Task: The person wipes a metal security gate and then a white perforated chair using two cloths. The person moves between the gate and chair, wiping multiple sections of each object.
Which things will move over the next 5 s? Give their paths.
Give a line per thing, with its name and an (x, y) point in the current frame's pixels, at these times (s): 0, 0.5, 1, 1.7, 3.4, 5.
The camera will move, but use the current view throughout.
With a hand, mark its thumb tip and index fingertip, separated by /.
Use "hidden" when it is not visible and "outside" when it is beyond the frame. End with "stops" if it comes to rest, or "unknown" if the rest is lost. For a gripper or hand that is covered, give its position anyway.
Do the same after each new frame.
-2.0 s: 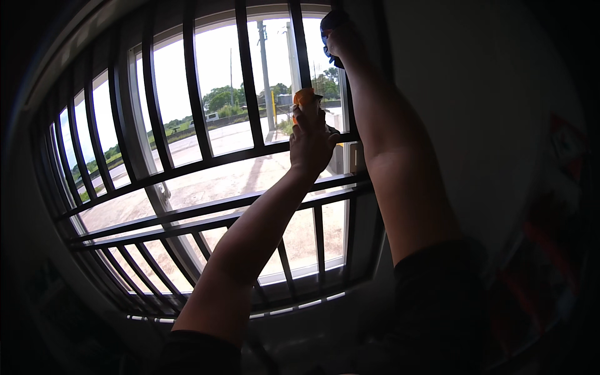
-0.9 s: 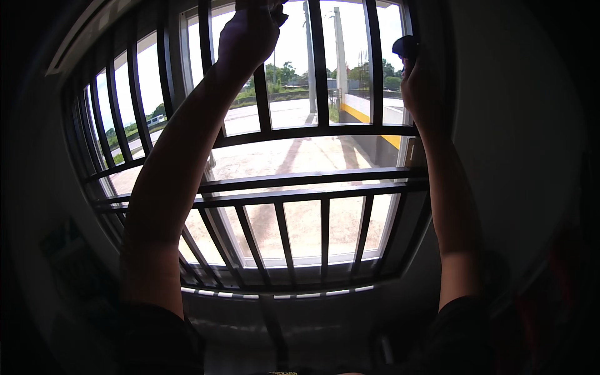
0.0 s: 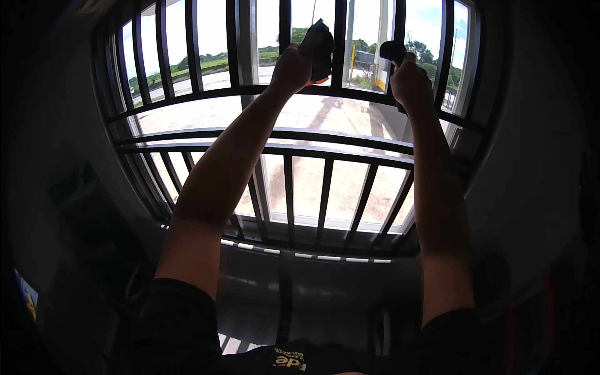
teal and orange patchwork cloth: (318, 52) (284, 40) (249, 32) hidden (137, 85) (126, 210)
dark blue and pink cloth: (394, 53) (349, 31) (299, 14) hidden (163, 70) (138, 125)
left hand: (309, 54)/(307, 53) outside (260, 59)/(255, 46) outside (141, 96)/(145, 94) (124, 212)/(129, 202)
right hand: (395, 61)/(408, 60) outside (299, 29)/(303, 14) outside (157, 67)/(168, 65) (134, 127)/(140, 117)

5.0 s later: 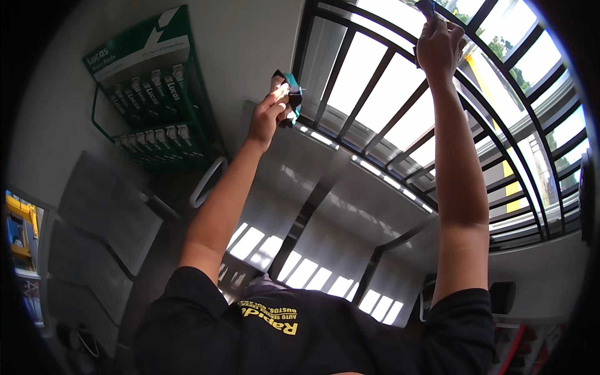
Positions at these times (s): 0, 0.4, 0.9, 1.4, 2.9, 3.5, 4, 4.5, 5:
teal and orange patchwork cloth: (288, 97) (213, 256) (194, 297) (179, 332) (156, 350) (157, 306) (214, 225) (264, 255) (210, 205)
dark blue and pink cloth: (427, 19) (327, 145) (329, 227) (240, 278) (136, 274) (204, 293) (297, 227) (251, 188) (272, 208)
left hand: (287, 99)/(295, 85) (190, 253)/(204, 244) (167, 299)/(179, 281) (175, 334)/(174, 327) (155, 349)/(157, 348) (156, 305)/(157, 306) (212, 232)/(209, 219) (275, 261)/(276, 251) (227, 202)/(223, 192)
right hand: (425, 17)/(434, 13) (325, 135)/(319, 133) (330, 221)/(324, 222) (231, 277)/(233, 273) (138, 278)/(143, 276) (202, 288)/(204, 287) (297, 226)/(298, 221) (236, 188)/(239, 179) (250, 209)/(251, 202)

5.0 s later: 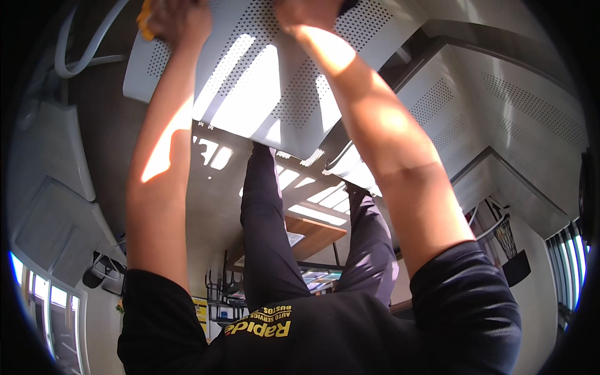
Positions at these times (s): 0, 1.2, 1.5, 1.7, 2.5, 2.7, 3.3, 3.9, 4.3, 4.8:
teal and orange patchwork cloth: (152, 19) (339, 140) (417, 114) (369, 165) (461, 137) (399, 187) (419, 176) (443, 179) (427, 197) (451, 189)
dark blue and pink cloth: (345, 6) (391, 135) (450, 158) (426, 133) (413, 194) (470, 153) (459, 165) (457, 211) (444, 211) hidden
left hand: outside (335, 163)/(356, 144) (413, 138)/(431, 127) (366, 184)/(382, 172) (449, 154)/(462, 142) (393, 199)/(403, 185) (414, 194)/(423, 185) (441, 184)/(444, 177) (421, 210)/(429, 203) (479, 179)/(489, 174)
right hand: (277, 2)/outside (382, 149)/(393, 130) (445, 162)/(456, 152) (418, 138)/(428, 126) (409, 198)/(419, 187) (471, 158)/(479, 147) (466, 161)/(474, 151) (464, 210)/(463, 204) (435, 216)/(443, 206) (481, 184)/(490, 179)

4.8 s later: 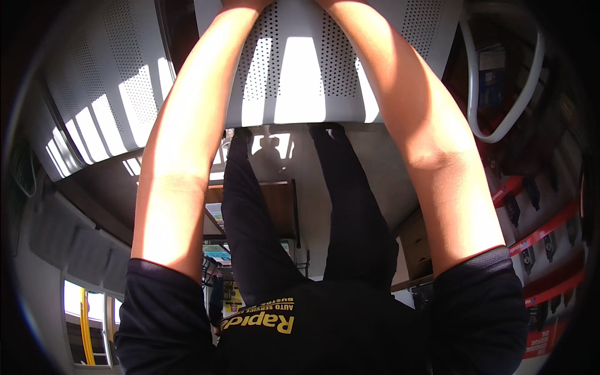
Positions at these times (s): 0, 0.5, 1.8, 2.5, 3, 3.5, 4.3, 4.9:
teal and orange patchwork cloth: (249, 21) outside (307, 155) (462, 120) (448, 28) (468, 142) (491, 132) (429, 120)
dark blue and pink cloth: hidden hidden (411, 129) (515, 17) outside (484, 30) (527, 95) outside
left hand: outside outside (300, 145)/(302, 140) (462, 97)/(463, 95) (458, 18)/(452, 11) (468, 119)/(466, 116) (481, 139)/(491, 110) (425, 117)/(424, 111)
right hand: outside outside (415, 124)/(421, 119) (507, 30)/(524, 27) outside (495, 21)/(486, 17) (531, 81)/(520, 73) outside

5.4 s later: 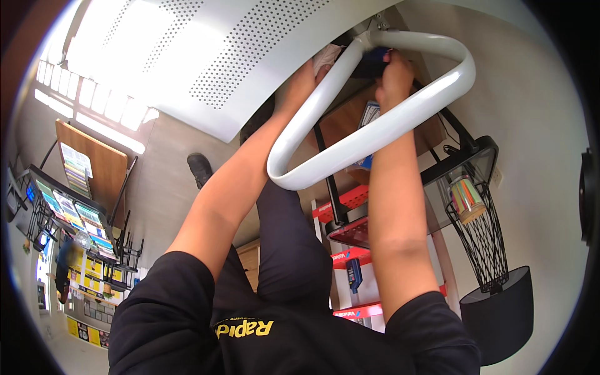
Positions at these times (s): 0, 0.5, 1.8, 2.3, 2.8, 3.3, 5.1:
teal and orange patchwork cloth: (325, 58) (295, 84) (76, 75) (72, 53) hidden hidden hidden
dark blue and pink cloth: (374, 63) (397, 12) hidden hidden outside hidden hidden
left hand: (325, 70)/(313, 49) (299, 100)/(300, 87) (69, 85)/(78, 69) (67, 65)/(74, 51) unknown
right hand: (393, 47)/(386, 48) (396, 29)/(391, 25) unknown

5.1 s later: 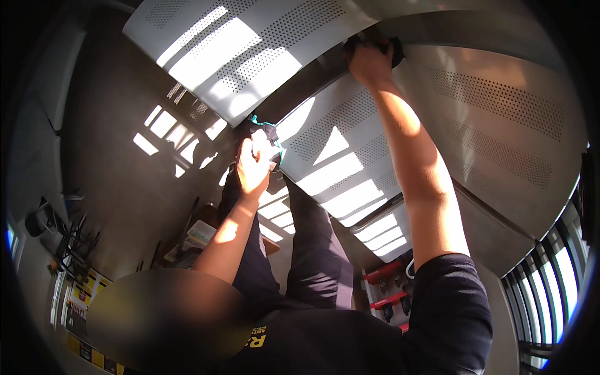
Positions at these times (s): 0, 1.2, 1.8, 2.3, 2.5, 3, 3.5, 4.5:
teal and orange patchwork cloth: (265, 142) (266, 131) (268, 128) (261, 127) (264, 126) (231, 125) (145, 56) outside
dark blue and pink cloth: (375, 49) (383, 54) (369, 66) (348, 61) (330, 77) (300, 98) outside hidden
left hand: (267, 146)/(263, 152) (267, 135)/(269, 133) (268, 127)/(268, 125) (261, 126)/(263, 125) (262, 126)/(264, 126) (228, 126)/(228, 129) (143, 55)/(147, 57) outside
right hand: (352, 52)/(357, 49) (357, 53)/(352, 47) (338, 77)/(341, 73) (336, 80)/(339, 73) (325, 82)/(328, 71) (325, 92)/(314, 83) outside outside

